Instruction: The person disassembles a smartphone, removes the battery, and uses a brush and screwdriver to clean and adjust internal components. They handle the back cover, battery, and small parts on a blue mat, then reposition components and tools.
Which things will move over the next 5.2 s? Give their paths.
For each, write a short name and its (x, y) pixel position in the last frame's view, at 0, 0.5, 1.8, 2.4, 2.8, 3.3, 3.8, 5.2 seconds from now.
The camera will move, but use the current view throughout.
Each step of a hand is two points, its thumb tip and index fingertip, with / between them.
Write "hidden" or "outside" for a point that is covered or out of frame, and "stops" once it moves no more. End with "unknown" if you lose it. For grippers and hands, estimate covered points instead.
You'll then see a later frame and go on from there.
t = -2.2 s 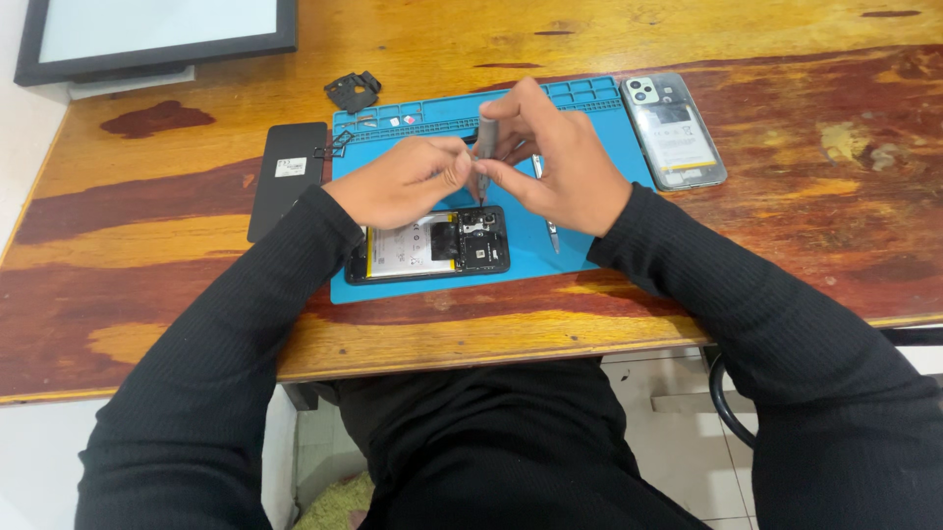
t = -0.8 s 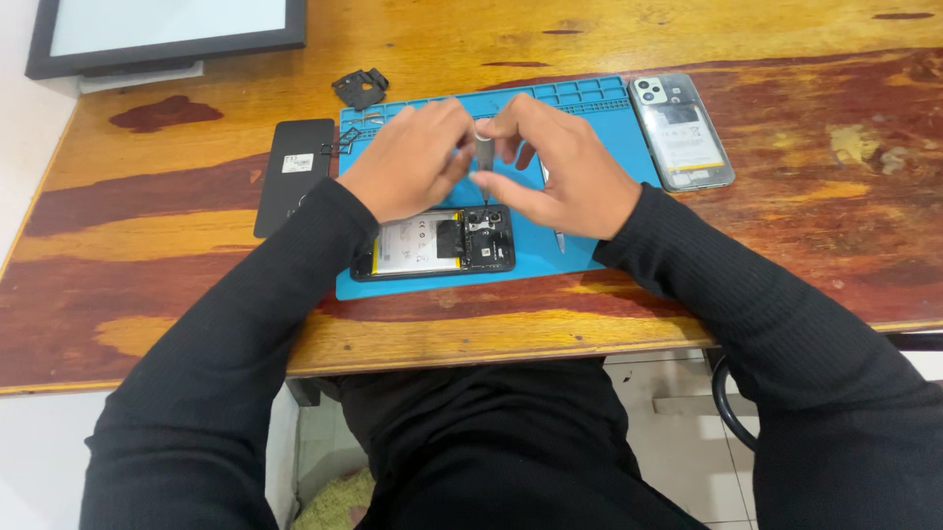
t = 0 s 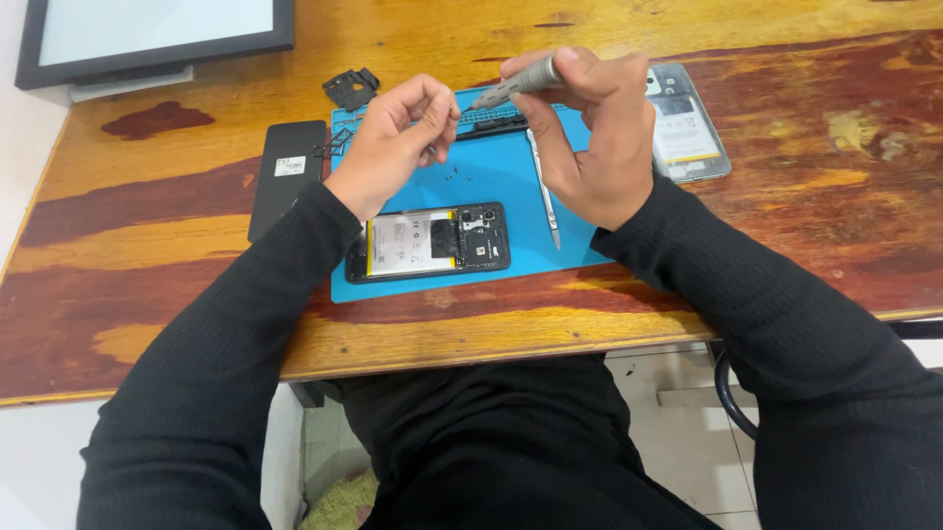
gray precision screwdriver: (516, 84) (516, 89) (479, 169) (469, 201) (468, 223) (465, 221) (471, 218) (504, 117)
left hand: (447, 102)/(451, 125) (449, 103)/(453, 127) (443, 284)/(474, 249) (451, 297)/(469, 258) (429, 234)/(443, 207) (424, 177)/(431, 161) (437, 183)/(446, 164) (469, 175)/(465, 163)
right hand: (521, 99)/(557, 60) (521, 104)/(558, 70) (482, 183)/(490, 132) (475, 212)/(468, 168) (473, 227)/(486, 203) (470, 230)/(485, 204) (494, 226)/(490, 195) (507, 110)/(534, 76)

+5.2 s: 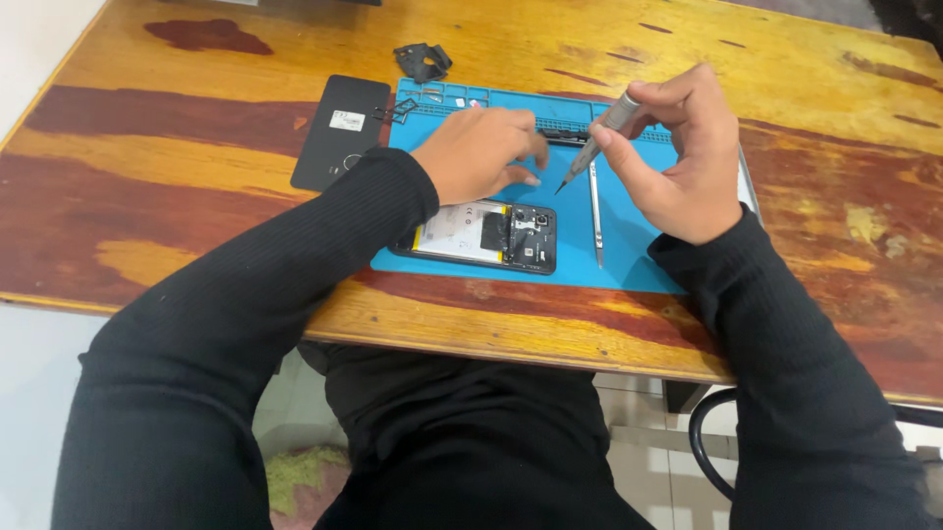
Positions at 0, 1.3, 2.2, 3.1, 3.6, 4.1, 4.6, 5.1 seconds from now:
gray precision screwdriver: (601, 137) (634, 110) (643, 107) (600, 163) (584, 176) (582, 179) (573, 188) (578, 199)
left hand: (531, 183)/(530, 170) (555, 115)/(545, 150) (555, 117)/(545, 152) (542, 259)/(548, 231) (536, 272)/(545, 239) (535, 258)/(542, 238) (545, 232)/(539, 212) (541, 235)/(539, 222)
right hand: (604, 132)/(644, 107) (642, 109)/(697, 105) (646, 107)/(698, 100) (598, 152)/(624, 124) (581, 173)/(602, 143) (575, 188)/(589, 153) (577, 195)/(587, 162) (581, 191)/(603, 182)

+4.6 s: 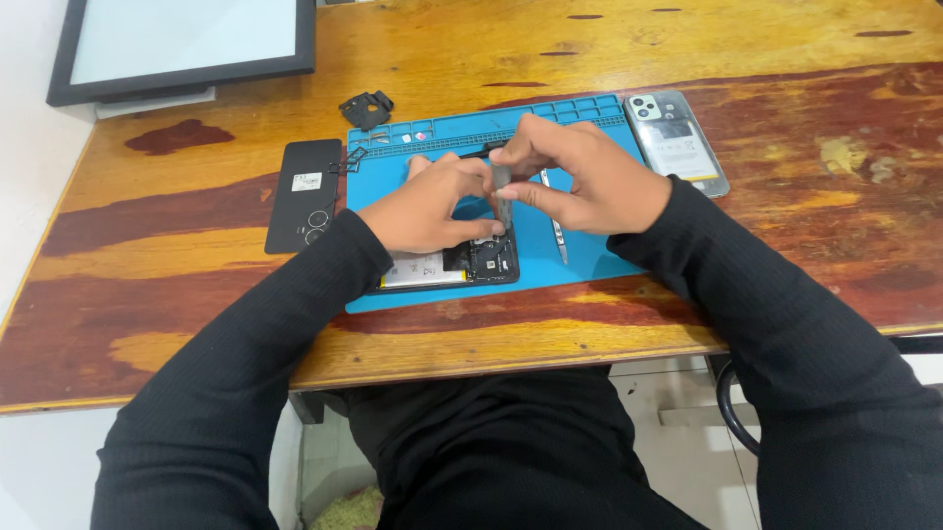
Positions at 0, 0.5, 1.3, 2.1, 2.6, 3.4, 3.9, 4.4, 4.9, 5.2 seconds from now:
gray precision screwdriver: (502, 191) (507, 202) (503, 198) (501, 185) (494, 159) (503, 215) (540, 139) (491, 155) stops
opened black smartphone with exposed battery: (441, 259) (441, 259) (441, 259) (441, 259) (441, 259) (463, 246) (488, 237) stops
left hand: (499, 236)/(493, 217) (496, 240)/(493, 228) (485, 186)/(493, 180) (476, 172)/(466, 168) (418, 124)/(409, 131) (408, 135)/(388, 128) (435, 145)/(423, 153) (407, 114)/(418, 138) (412, 117)/(421, 140) (418, 123)/(426, 143)
right hand: (508, 197)/(509, 165) (506, 194)/(527, 180) (503, 194)/(527, 181) (510, 196)/(509, 159) (500, 162)/(498, 131) (498, 289)/(500, 203) (514, 168)/(529, 143) (496, 182)/(491, 149) stops

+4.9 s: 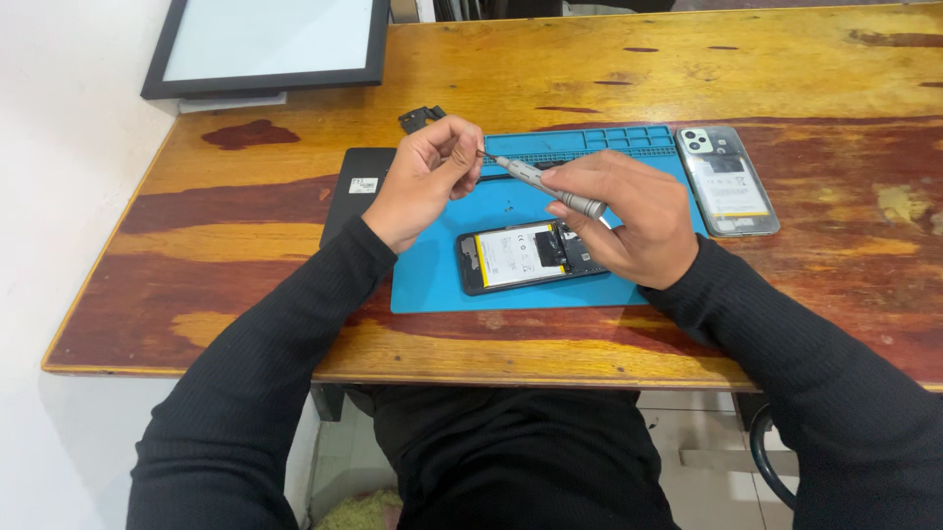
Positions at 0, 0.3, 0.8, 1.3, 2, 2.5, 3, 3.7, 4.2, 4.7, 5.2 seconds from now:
gray precision screwdriver: (548, 183) (546, 185) (573, 159) (538, 189) (503, 219) (493, 225) (489, 222) (531, 192) (547, 182) stops
left hand: (473, 137)/(477, 159) (478, 143)/(482, 161) (497, 172)/(497, 183) (482, 192)/(484, 240) (480, 198)/(472, 257) (480, 196)/(475, 255) (460, 234)/(466, 227) (484, 234)/(478, 226) (495, 188)/(491, 208) stops
right hand: (550, 208)/(553, 176) (547, 208)/(551, 176) (581, 163)/(611, 135) (542, 195)/(568, 162) (507, 225)/(514, 183) (499, 234)/(510, 204) (497, 230)/(504, 201) (537, 199)/(553, 163) (552, 192)/(585, 164) (549, 193)/(587, 166) (548, 196)/(586, 173)

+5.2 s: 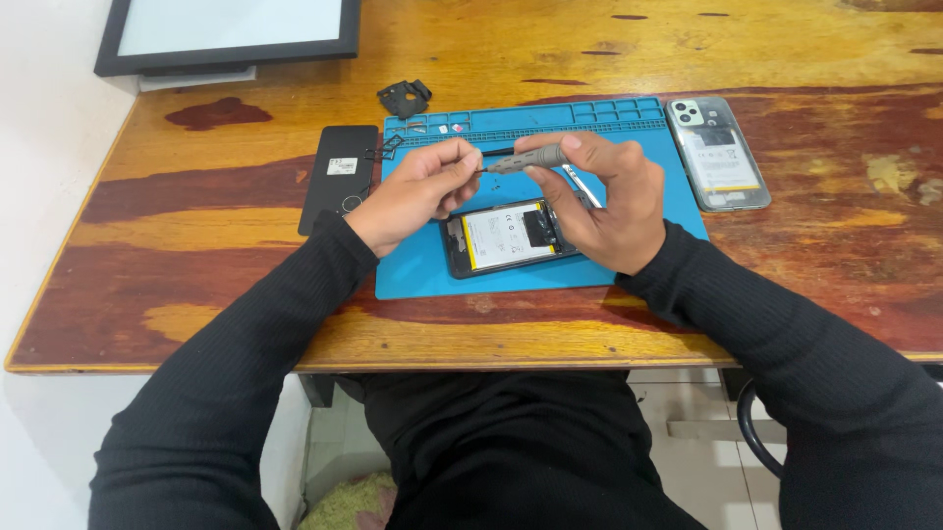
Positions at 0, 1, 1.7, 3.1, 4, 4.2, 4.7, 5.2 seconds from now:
gray precision screwdriver: (528, 159) (534, 153) (536, 148) (490, 200) (479, 205) (477, 205) (471, 203) (469, 202)
left hand: (475, 158)/(473, 185) (478, 163)/(475, 184) (462, 164)/(467, 195) (458, 207)/(428, 249) (457, 205)/(405, 249) (455, 205)/(405, 249) (454, 181)/(447, 196) (448, 183)/(433, 188)
right hand: (532, 172)/(571, 146) (541, 163)/(581, 138) (545, 155)/(580, 122) (497, 209)/(507, 171) (488, 216)/(490, 179) (487, 218)/(487, 182) (489, 211)/(485, 185) (492, 205)/(485, 185)

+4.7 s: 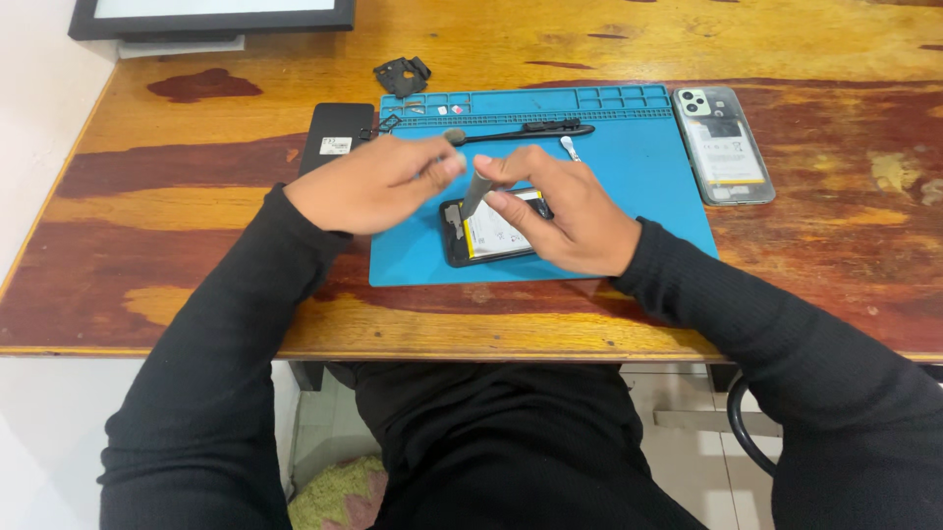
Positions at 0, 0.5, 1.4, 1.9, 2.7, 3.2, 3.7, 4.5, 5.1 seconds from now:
gray precision screwdriver: (476, 191) (474, 190) (460, 172) (464, 172) (453, 196) (520, 151) (533, 144) (524, 150) (523, 153)
left hand: (458, 168)/(450, 184) (451, 170)/(436, 175) (436, 186)/(435, 176) (436, 219)/(452, 194) (439, 227)/(441, 211) (450, 225)/(453, 216) (440, 220)/(448, 212) (418, 169)/(422, 170) (423, 181)/(423, 172)
right hand: (493, 199)/(490, 172) (497, 194)/(490, 173) (446, 189)/(468, 153) (458, 203)/(464, 140) (446, 222)/(448, 163) (505, 165)/(535, 110) (518, 157)/(551, 98) (512, 162)/(538, 104) (511, 165)/(533, 107)

